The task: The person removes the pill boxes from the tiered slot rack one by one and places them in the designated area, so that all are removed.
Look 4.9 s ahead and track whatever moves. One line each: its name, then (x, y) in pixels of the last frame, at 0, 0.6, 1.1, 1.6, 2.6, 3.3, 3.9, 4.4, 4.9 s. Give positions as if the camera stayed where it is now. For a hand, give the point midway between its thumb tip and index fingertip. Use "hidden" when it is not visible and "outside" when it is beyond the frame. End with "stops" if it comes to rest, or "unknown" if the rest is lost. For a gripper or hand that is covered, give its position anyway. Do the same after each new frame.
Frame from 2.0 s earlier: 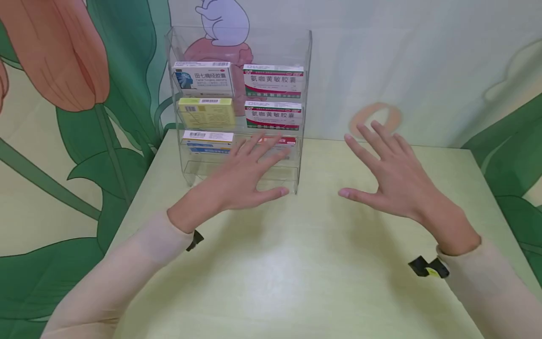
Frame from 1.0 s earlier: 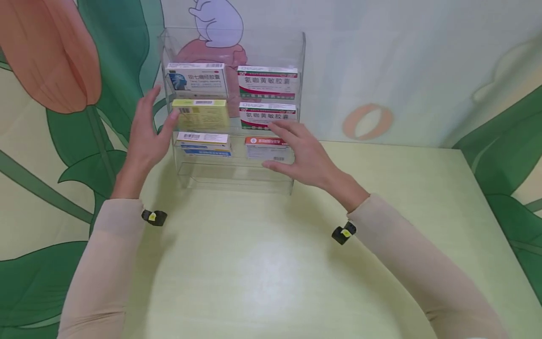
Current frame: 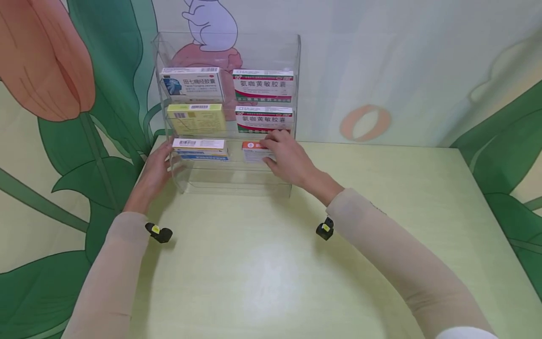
small white pill box with orange-red edge: (263, 152) (264, 152) (262, 134) (285, 133) (324, 151) (324, 165) (322, 168) stops
right hand: (263, 154) (265, 151) (274, 135) (299, 135) (331, 154) (331, 166) (328, 169) (327, 169) (330, 163)

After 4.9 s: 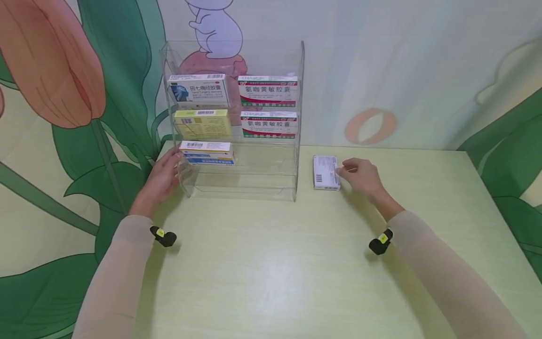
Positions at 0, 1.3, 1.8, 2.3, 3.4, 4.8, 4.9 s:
blue, white and orange pill box: (207, 153) (207, 153) (207, 153) (213, 150) (244, 143) (357, 144) (361, 148)
right hand: (335, 166) (218, 151) (210, 161) (221, 154) (261, 146) (361, 150) (364, 154)

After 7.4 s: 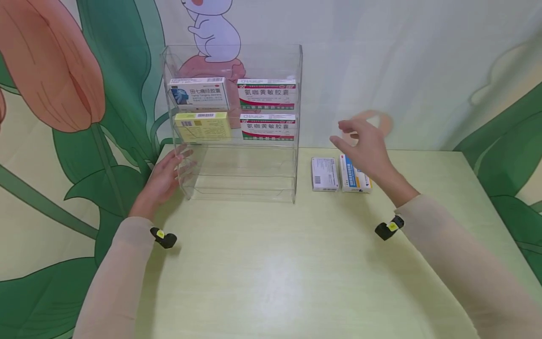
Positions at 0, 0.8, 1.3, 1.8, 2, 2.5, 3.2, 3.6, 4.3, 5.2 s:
white, red and green pill box: (268, 127) (268, 127) (267, 127) (266, 127) (266, 129) (266, 128) (276, 102) (320, 98) (387, 143) (393, 175)
right hand: (330, 135) (267, 131) (268, 128) (268, 127) (269, 129) (268, 129) (292, 106) (332, 104) (388, 145) (393, 175)

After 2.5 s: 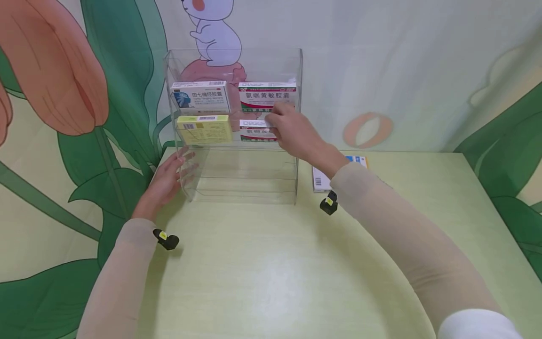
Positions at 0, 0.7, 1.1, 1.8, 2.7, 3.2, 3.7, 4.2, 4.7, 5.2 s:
white, red and green pill box: (267, 130) (276, 104) (320, 100) (387, 145) (393, 176) stops
right hand: (269, 131) (292, 108) (332, 106) (388, 147) (393, 176) (392, 178) (392, 176) (359, 142) (299, 127) (239, 126)

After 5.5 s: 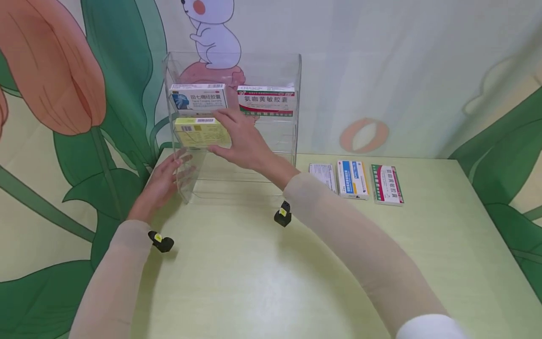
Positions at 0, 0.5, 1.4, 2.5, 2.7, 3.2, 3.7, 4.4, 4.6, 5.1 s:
yellow pill box: (202, 132) (200, 133) (218, 121) (310, 139) (328, 158) (331, 202) (327, 213) (328, 216) stops
right hand: (215, 134) (202, 138) (237, 127) (321, 146) (334, 163) (336, 202) (332, 211) (333, 213) (332, 214) (333, 207)

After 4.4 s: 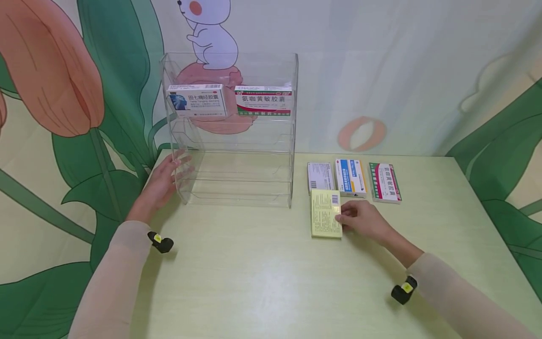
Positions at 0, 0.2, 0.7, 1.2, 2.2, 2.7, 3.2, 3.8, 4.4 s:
white, red and green pill box: (263, 101) (263, 101) (263, 101) (263, 101) (263, 101) (262, 102) (263, 101) (271, 71) (351, 119)
right hand: (332, 211) (331, 212) (331, 205) (321, 157) (266, 105) (267, 105) (269, 100) (292, 84) (358, 127)

